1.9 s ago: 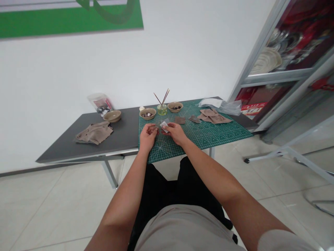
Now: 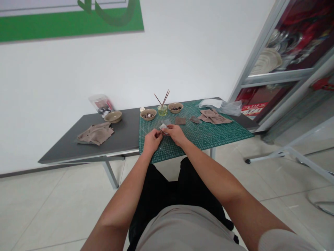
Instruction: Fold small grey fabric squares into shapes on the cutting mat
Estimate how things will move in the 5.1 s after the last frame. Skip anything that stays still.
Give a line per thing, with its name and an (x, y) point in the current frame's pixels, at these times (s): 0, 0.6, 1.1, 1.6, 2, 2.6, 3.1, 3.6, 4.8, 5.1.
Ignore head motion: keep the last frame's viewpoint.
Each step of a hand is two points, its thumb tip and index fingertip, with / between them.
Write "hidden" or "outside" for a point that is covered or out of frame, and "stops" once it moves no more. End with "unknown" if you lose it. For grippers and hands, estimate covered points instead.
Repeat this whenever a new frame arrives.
left hand: (162, 134)/(160, 137) (160, 132)/(158, 132) (160, 133)/(160, 132) (160, 134)/(161, 135) (160, 133)/(161, 133) (159, 134)/(160, 132) (161, 133)/(159, 129) (160, 134)/(160, 134) (159, 132)/(157, 130) (154, 129)/(154, 127)

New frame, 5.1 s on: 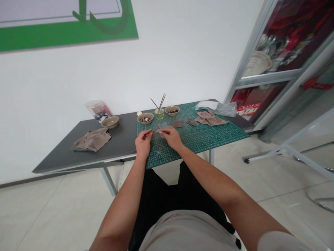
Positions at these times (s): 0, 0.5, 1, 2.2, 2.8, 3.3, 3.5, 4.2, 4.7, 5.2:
small grey fabric square: (160, 132) (158, 135) (158, 135) (162, 138) stops
left hand: (152, 133)/(152, 131) (154, 135)/(153, 132) (155, 136)/(154, 133) (160, 140)/(162, 139) (158, 142)/(163, 135) (160, 142)/(164, 137) (160, 142)/(164, 137) (161, 144)/(164, 140) (161, 138)/(161, 137) (159, 137)/(159, 135)
right hand: (159, 133)/(160, 131) (159, 133)/(162, 133) (158, 136)/(160, 135) (163, 140)/(162, 140) (164, 142)/(163, 142) (165, 142)/(165, 142) (165, 142)/(165, 142) (164, 144)/(161, 144) (163, 144)/(164, 135) (165, 139)/(165, 137)

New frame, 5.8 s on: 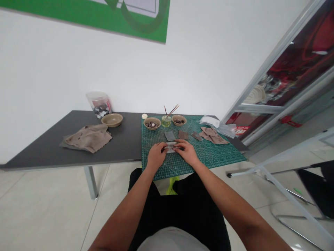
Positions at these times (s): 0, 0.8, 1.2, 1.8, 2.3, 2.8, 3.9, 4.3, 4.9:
small grey fabric square: (171, 147) (172, 147) (156, 138) stops
pair of thin wooden brushes: (173, 110) (173, 110) (173, 110) (173, 110) (172, 110) (172, 110) (182, 109) (180, 135) (179, 141)
left hand: (167, 150)/(168, 146) (159, 141)/(155, 140) (152, 140)/(150, 139) (153, 141)/(151, 139) (158, 142)/(157, 142) (158, 143)/(158, 141) (158, 145)/(159, 141) (162, 144)/(159, 140) (165, 148)/(162, 142)
right hand: (174, 148)/(174, 146) (172, 152)/(172, 151) (160, 140)/(155, 139) (164, 127)/(164, 126) (171, 107)/(174, 104) (172, 104)/(171, 108) (189, 102)/(185, 107) (191, 131)/(190, 133) (188, 135)/(188, 138)

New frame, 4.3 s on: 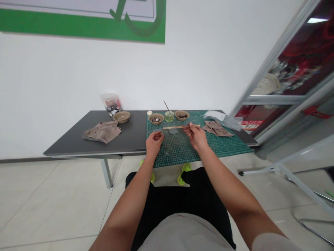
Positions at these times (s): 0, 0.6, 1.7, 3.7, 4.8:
pair of thin wooden brushes: (180, 127) (180, 133) (190, 110) (172, 104) (173, 98)
right hand: (190, 122)/(190, 125) (188, 127)/(188, 130) (193, 103)/(193, 107) (173, 96)/(173, 99) (168, 98)/(170, 100)

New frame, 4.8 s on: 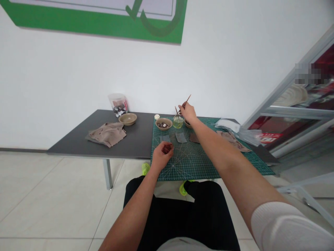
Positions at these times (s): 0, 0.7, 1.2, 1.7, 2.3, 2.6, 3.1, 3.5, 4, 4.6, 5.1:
pair of thin wooden brushes: (185, 104) (184, 104) (186, 99) (183, 107) (186, 111) stops
right hand: (179, 103)/(181, 105) (179, 105)/(181, 106) (182, 98)/(185, 98) (178, 111)/(180, 111) (179, 122)/(183, 124) (170, 149)/(173, 147) (187, 136)/(188, 134) (204, 126)/(204, 125) (196, 121)/(198, 120) (189, 125)/(191, 124) (167, 123)/(166, 121)

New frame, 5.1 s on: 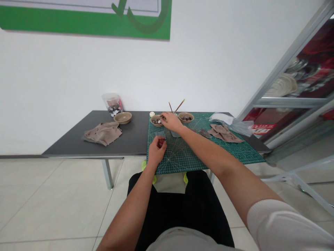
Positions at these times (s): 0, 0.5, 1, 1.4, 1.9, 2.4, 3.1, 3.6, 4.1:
handful of dark and white beads: (158, 121) (156, 121) (157, 122) (156, 120) (150, 131) (145, 139) (146, 140) stops
left hand: (165, 143)/(165, 140) (164, 143)/(164, 140) (164, 142)/(164, 140) (164, 141)/(163, 140) (144, 134)/(147, 131) (139, 134)/(146, 135) stops
right hand: (161, 120)/(160, 118) (153, 121)/(154, 120) (153, 122)/(154, 124) (153, 118)/(155, 119) (146, 127)/(149, 128) (140, 139)/(142, 137) (156, 118)/(158, 118) (154, 122)/(156, 124) (155, 120)/(158, 123)

